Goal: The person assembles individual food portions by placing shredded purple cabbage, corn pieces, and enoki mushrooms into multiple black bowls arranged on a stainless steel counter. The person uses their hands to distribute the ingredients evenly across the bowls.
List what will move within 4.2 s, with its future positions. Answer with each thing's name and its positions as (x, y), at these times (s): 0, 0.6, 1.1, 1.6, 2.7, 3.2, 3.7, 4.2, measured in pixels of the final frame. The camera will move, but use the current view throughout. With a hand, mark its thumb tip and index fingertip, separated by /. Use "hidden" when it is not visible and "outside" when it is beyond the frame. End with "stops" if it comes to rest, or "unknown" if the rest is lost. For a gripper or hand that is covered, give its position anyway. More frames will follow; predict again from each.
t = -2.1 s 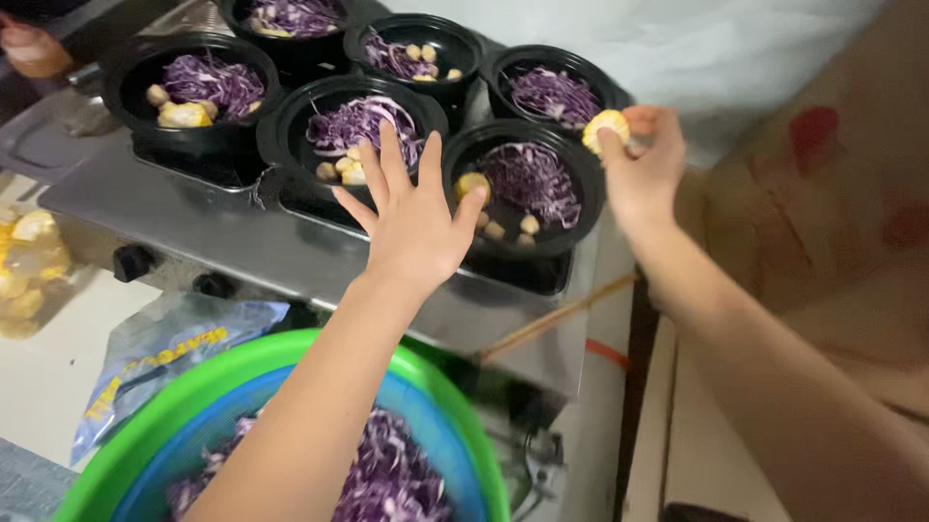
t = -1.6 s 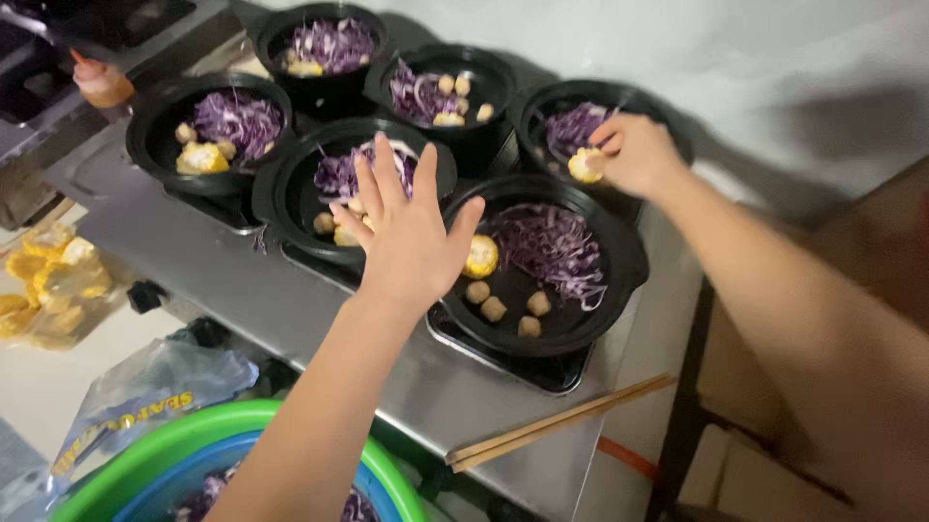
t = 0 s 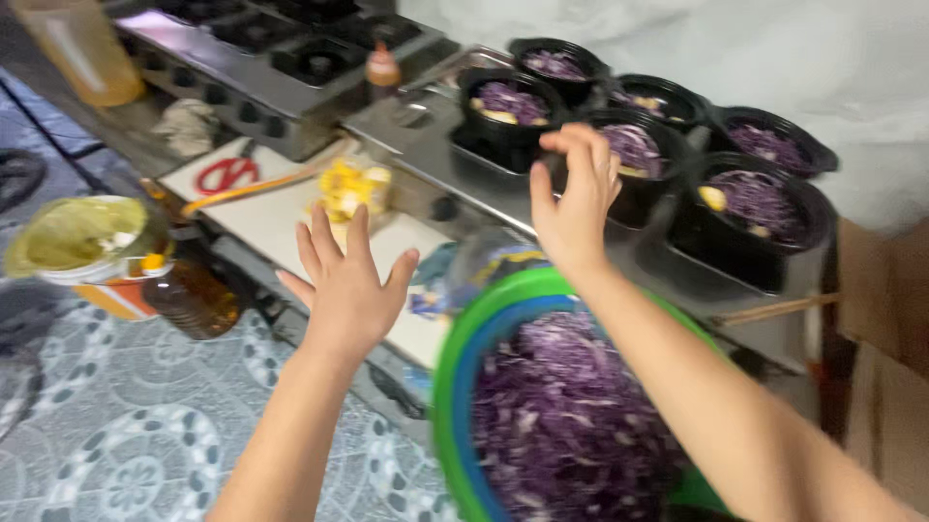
clear plastic tub of corn pieces: (353, 193) (353, 193) (353, 193) (364, 213) (357, 227) stops
blue and clear enoki mushroom bag: hidden hidden hidden hidden (476, 89) (476, 89) (476, 89) (490, 108)
left hand: (414, 262)/(357, 209) (339, 282)/(298, 240) (333, 250)/(302, 218) (357, 244)/(348, 219) (456, 304)/(482, 273) (391, 247)/(405, 244) (383, 146)/(381, 121) (405, 85)/(404, 58)
right hand: (537, 170)/(546, 142) (375, 219)/(376, 191) (348, 225)/(359, 187) (316, 271)/(331, 238) (474, 323)/(482, 306) (409, 235)/(418, 223) (419, 111)/(430, 94) (491, 116)/(495, 121)

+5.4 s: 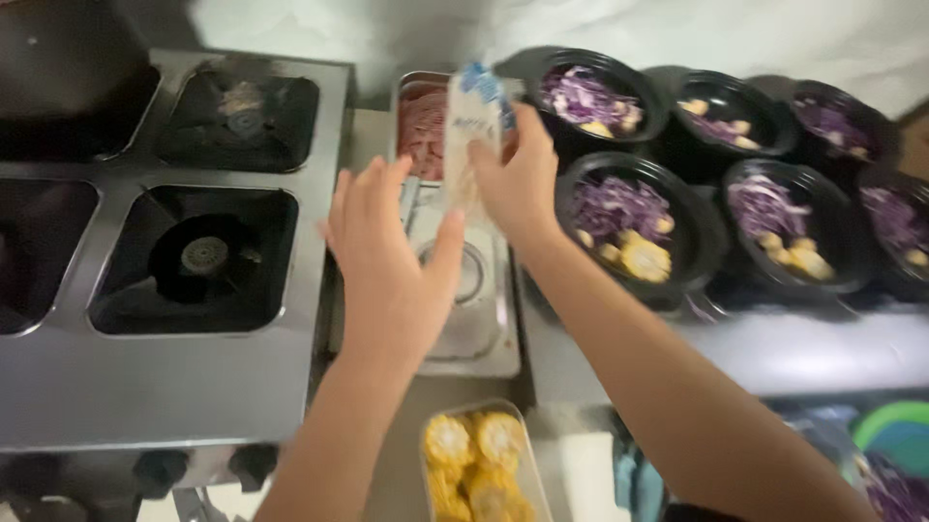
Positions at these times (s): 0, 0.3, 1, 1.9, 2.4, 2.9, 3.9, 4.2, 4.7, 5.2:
blue and clear enoki mushroom bag: (475, 138) (557, 259) outside outside outside outside (834, 510) (703, 418) (614, 346) (618, 336)
bunch of white enoki mushrooms: hidden hidden hidden hidden hidden hidden hidden outside (696, 228) (668, 219)
left hand: (455, 223)/(404, 164) (569, 283)/(539, 210) outside outside outside outside/(905, 501) (841, 506)/(816, 462) (706, 417)/(690, 383) (623, 342)/(608, 322) (629, 334)/(612, 311)
right hand: (481, 146)/(508, 109) (573, 278)/(592, 213) outside outside outside outside outside outside (672, 181)/(689, 161) (648, 199)/(653, 187)

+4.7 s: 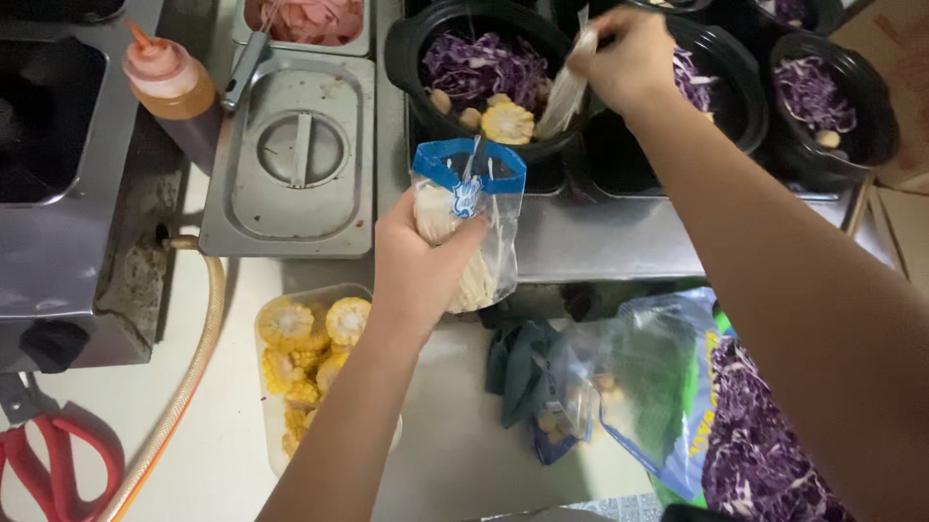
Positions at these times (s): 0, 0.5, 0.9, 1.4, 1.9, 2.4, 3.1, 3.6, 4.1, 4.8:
blue and clear enoki mushroom bag: (467, 222) (473, 213) (479, 215) (525, 143) (560, 110) (580, 106) (574, 174) (589, 183) (635, 166) (653, 150)
bunch of white enoki mushrooms: (566, 87) (550, 86) (541, 76) stops
bunch of white enoki mushrooms: hidden hidden hidden hidden hidden hidden hidden (630, 131) (718, 106) (756, 98)
left hand: (481, 220)/(469, 199) (488, 211)/(474, 188) (499, 209)/(484, 189) (546, 146)/(522, 119) (574, 142)/(555, 54) (584, 147)/(553, 47) (582, 180)/(567, 124) (606, 181)/(593, 146) (662, 165)/(658, 121) (689, 156)/(674, 114)
right hand: (578, 53)/(596, 27) (558, 81)/(566, 67) (580, 51)/(570, 36) (575, 91)/(574, 85) (611, 45)/(603, 54) (620, 117)/(601, 76) (594, 159)/(581, 138) (614, 150)/(610, 141) (690, 131)/(673, 123) (710, 128)/(693, 110)

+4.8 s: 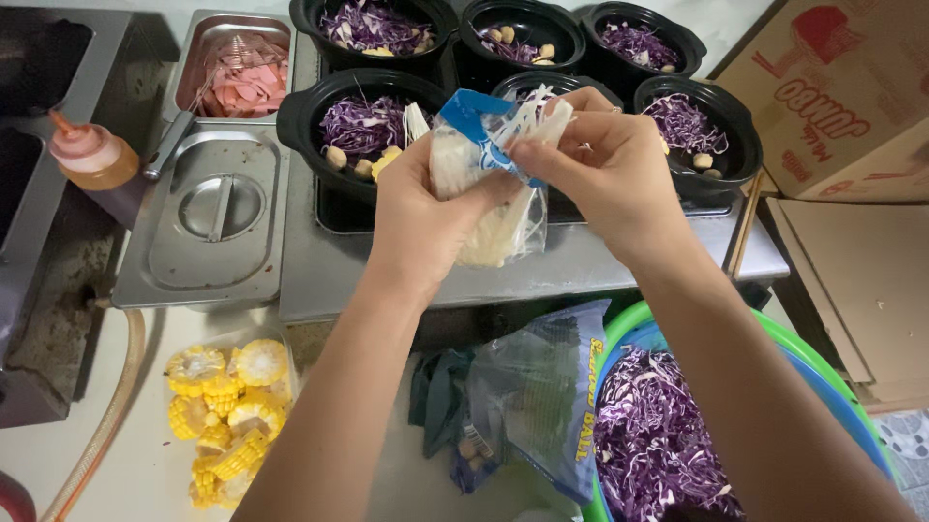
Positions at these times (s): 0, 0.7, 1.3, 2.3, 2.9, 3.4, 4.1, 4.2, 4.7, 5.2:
blue and clear enoki mushroom bag: (488, 177) (501, 200) (514, 229) (505, 164) (484, 206) (469, 177) (473, 207) (477, 220) (502, 221) (507, 202)
bunch of white enoki mushrooms: (540, 128) (570, 150) (613, 145) (585, 149) (591, 129) stops
few thin enoki mushroom strands: hidden hidden hidden hidden hidden hidden (492, 156) (499, 174) (564, 131) (609, 146)
left hand: (514, 179)/(500, 147) (521, 201)/(509, 174) (525, 227)/(515, 209) (516, 154)/(504, 145) (496, 194)/(488, 181) (487, 180)/(474, 156) (497, 220)/(486, 187) (505, 233)/(493, 194) (514, 221)/(510, 200) (519, 206)/(513, 187)
right hand: (524, 155)/(517, 143) (558, 161)/(551, 156) (610, 137)/(607, 140) (584, 154)/(604, 141) (562, 174)/(556, 171) (521, 156)/(517, 156) (496, 193)/(490, 177) (498, 203)/(493, 191) (608, 106)/(606, 92) (623, 128)/(621, 122)

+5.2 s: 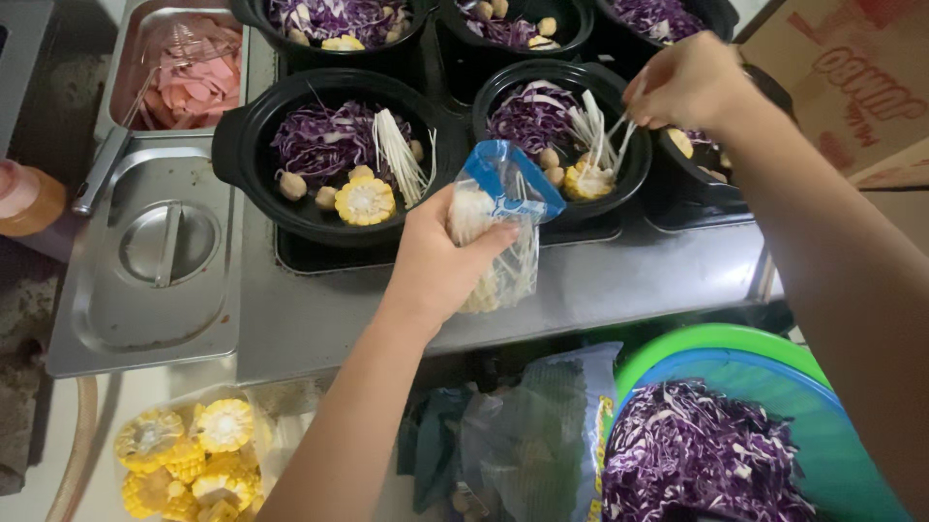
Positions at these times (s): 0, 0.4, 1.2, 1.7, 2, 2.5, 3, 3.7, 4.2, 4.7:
blue and clear enoki mushroom bag: (499, 225) (503, 230) (558, 321) (553, 368) (529, 328) (518, 321) (517, 315) (526, 324) (580, 311) (646, 249)
bunch of white enoki mushrooms: hidden hidden hidden hidden hidden hidden (568, 292) hidden hidden (781, 203)
left hand: (513, 231)/(506, 204) (518, 235)/(508, 206) (592, 342)/(577, 284) (602, 402)/(576, 310) (551, 333)/(531, 298) (528, 322)/(516, 291) (522, 314)/(517, 284) (534, 318)/(531, 289) (580, 312)/(582, 276) (644, 236)/(643, 209)
right hand: (638, 114)/(636, 106) (636, 86)/(632, 82) (591, 304)/(587, 291) (574, 357)/(566, 339) (554, 299)/(540, 276) (532, 290)/(525, 284) (549, 310)/(537, 286) (570, 318)/(559, 307) (631, 288)/(625, 276) (818, 179)/(801, 170)

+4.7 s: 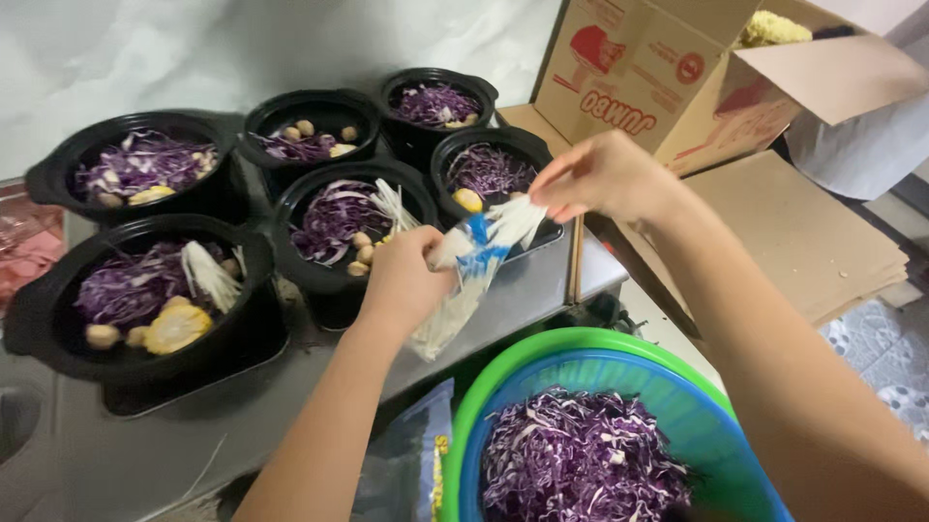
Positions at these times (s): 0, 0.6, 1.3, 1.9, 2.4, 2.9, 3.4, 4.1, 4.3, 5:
blue and clear enoki mushroom bag: (459, 283) (442, 268) (454, 279) (455, 276) (422, 293) (299, 284) (299, 316) (322, 357) (318, 354) (351, 323)
bunch of white enoki mushrooms: (517, 220) (544, 127) (520, 183) hidden hidden hidden (469, 213) (469, 213) (469, 213) hidden
left hand: (452, 273)/(446, 252) (436, 260)/(424, 243) (446, 271)/(438, 257) (453, 270)/(444, 256) (419, 291)/(410, 270) (300, 297)/(287, 276) (274, 334)/(266, 309) (302, 381)/(293, 357) (292, 373)/(288, 348) (336, 321)/(322, 301)
right hand: (542, 196)/(536, 191) (580, 114)/(582, 113) (524, 209)/(538, 205) (479, 215)/(474, 213) (449, 232)/(434, 228) (330, 194)/(327, 188) (340, 311)/(344, 293) (349, 346)/(348, 326) (368, 334)/(359, 315) (444, 192)/(444, 191)

